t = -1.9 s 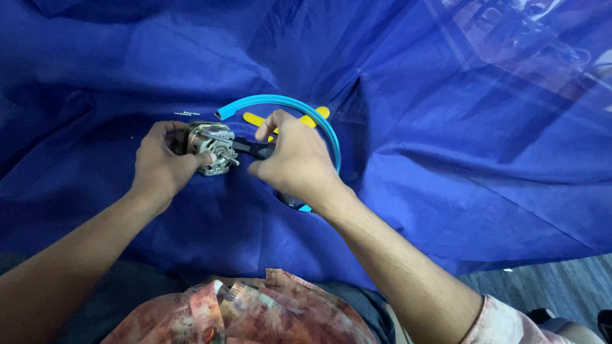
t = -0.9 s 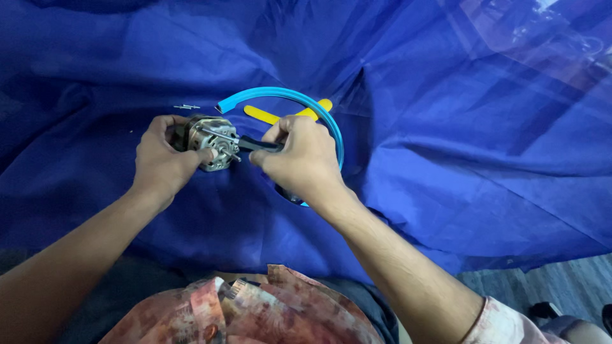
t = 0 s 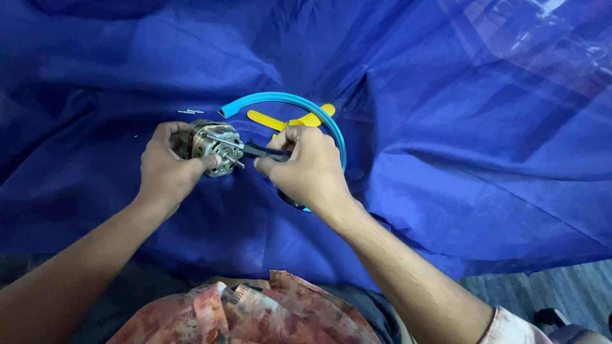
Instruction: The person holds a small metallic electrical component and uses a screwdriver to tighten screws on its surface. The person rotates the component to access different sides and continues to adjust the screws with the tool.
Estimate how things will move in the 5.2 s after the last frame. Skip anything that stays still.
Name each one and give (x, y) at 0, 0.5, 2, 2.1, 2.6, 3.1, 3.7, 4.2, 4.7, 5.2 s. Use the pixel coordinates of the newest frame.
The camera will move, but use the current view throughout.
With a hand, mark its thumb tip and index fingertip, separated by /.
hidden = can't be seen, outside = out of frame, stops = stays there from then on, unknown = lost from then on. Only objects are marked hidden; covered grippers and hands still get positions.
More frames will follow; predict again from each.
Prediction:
black-handled screwdriver: (256, 151) (251, 156) (256, 168) stops
right hand: (261, 165)/(277, 157) (260, 165)/(276, 175) (252, 171)/(259, 176) (261, 165)/(265, 175) (263, 157)/(257, 172) (262, 159)/(254, 170) (250, 174)/(259, 176) (261, 148)/(251, 181) (251, 157)/(234, 173) (263, 146)/(247, 182)

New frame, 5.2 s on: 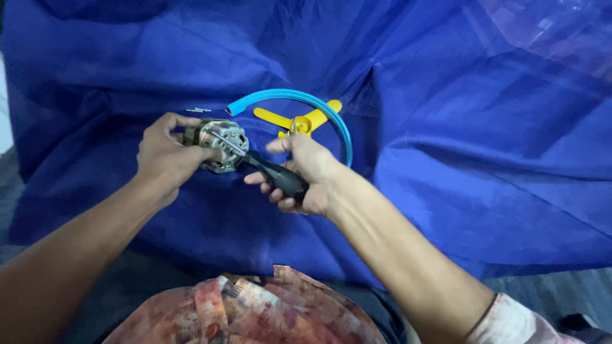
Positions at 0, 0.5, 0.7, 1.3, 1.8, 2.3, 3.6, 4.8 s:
small metal electric motor: (220, 146) (220, 146) (220, 147) (225, 151) (223, 149) (211, 147) (200, 142) (203, 142)
black-handled screwdriver: (260, 163) (261, 162) (268, 153) (265, 148) (262, 145) (252, 135) (220, 121) (223, 116)
left hand: (219, 157)/(198, 128) (219, 153)/(200, 126) (220, 160)/(201, 131) (226, 162)/(207, 132) (225, 160)/(202, 130) (210, 158)/(195, 129) (195, 144)/(170, 126) (198, 145)/(175, 127)
right hand: (268, 145)/(252, 180) (261, 158)/(266, 174) (281, 146)/(276, 151) (265, 155)/(273, 132) (256, 145)/(277, 120) (247, 140)/(260, 101) (233, 106)/(243, 102) (235, 120)/(237, 81)

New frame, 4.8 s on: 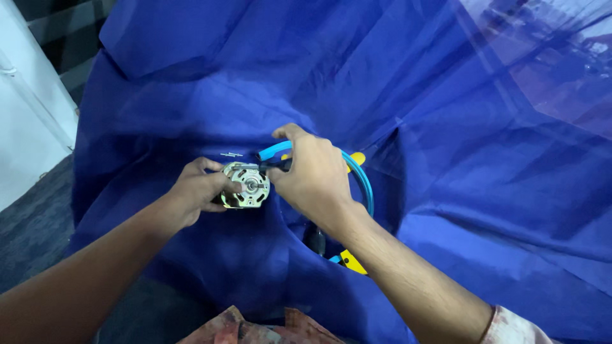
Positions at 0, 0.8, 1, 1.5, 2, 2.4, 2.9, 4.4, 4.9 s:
right hand: (276, 172)/(281, 139) (273, 154)/(297, 144) (276, 158)/(287, 131) (277, 158)/(284, 132) (280, 165)/(288, 142) (281, 161)/(284, 152) (277, 160)/(281, 147) (276, 168)/(284, 153) (274, 168)/(286, 141)

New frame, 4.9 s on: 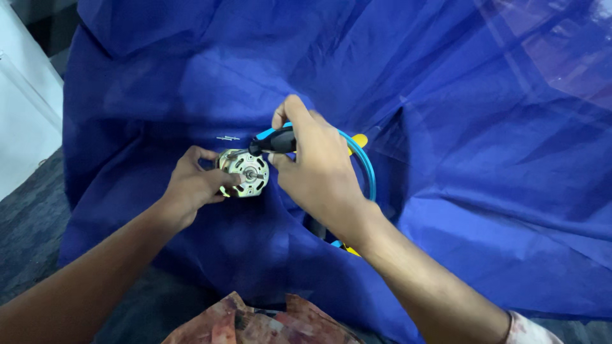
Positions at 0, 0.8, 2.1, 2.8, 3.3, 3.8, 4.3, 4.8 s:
black-handled screwdriver: (264, 144) (272, 136) (264, 142) (261, 148) (264, 149) (272, 153) (274, 162) (273, 167)
right hand: (272, 152)/(283, 122) (271, 130)/(298, 105) (269, 126)/(297, 114) (262, 134)/(300, 154) (267, 132)/(298, 148) (263, 159)/(291, 134) (289, 171)/(291, 151) (286, 176)/(287, 154)

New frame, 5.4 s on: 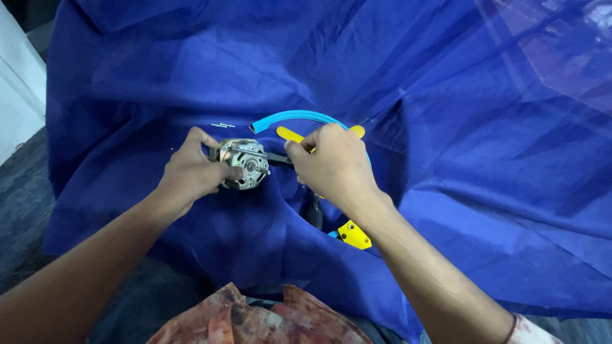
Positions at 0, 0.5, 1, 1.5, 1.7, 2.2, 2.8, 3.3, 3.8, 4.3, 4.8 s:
black-handled screwdriver: (275, 159) (275, 158) (274, 165) (277, 164) (276, 160) (277, 160) (277, 163) (279, 162) (275, 153) (272, 147) (271, 136)
right hand: (290, 152)/(301, 164) (283, 153)/(298, 155) (257, 177)/(300, 138) (267, 184)/(297, 141) (286, 158)/(302, 166) (289, 166)/(303, 172) (289, 145)/(305, 183) (267, 166)/(296, 141) (271, 151)/(284, 122) (275, 151)/(282, 104) (289, 112)/(328, 81)

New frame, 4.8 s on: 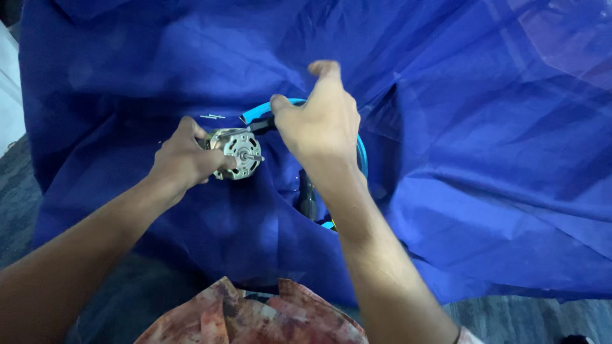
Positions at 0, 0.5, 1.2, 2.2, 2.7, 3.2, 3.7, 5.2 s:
black-handled screwdriver: (262, 125) (260, 116) (251, 130) (257, 133) (256, 129) (247, 136) (257, 135) (264, 144)
right hand: (279, 99)/(319, 67) (282, 85)/(295, 109) (266, 129)/(274, 104) (276, 113)/(283, 123) (279, 103)/(283, 97) (258, 114)/(269, 139) (266, 134)/(265, 108) (279, 139)/(299, 122)

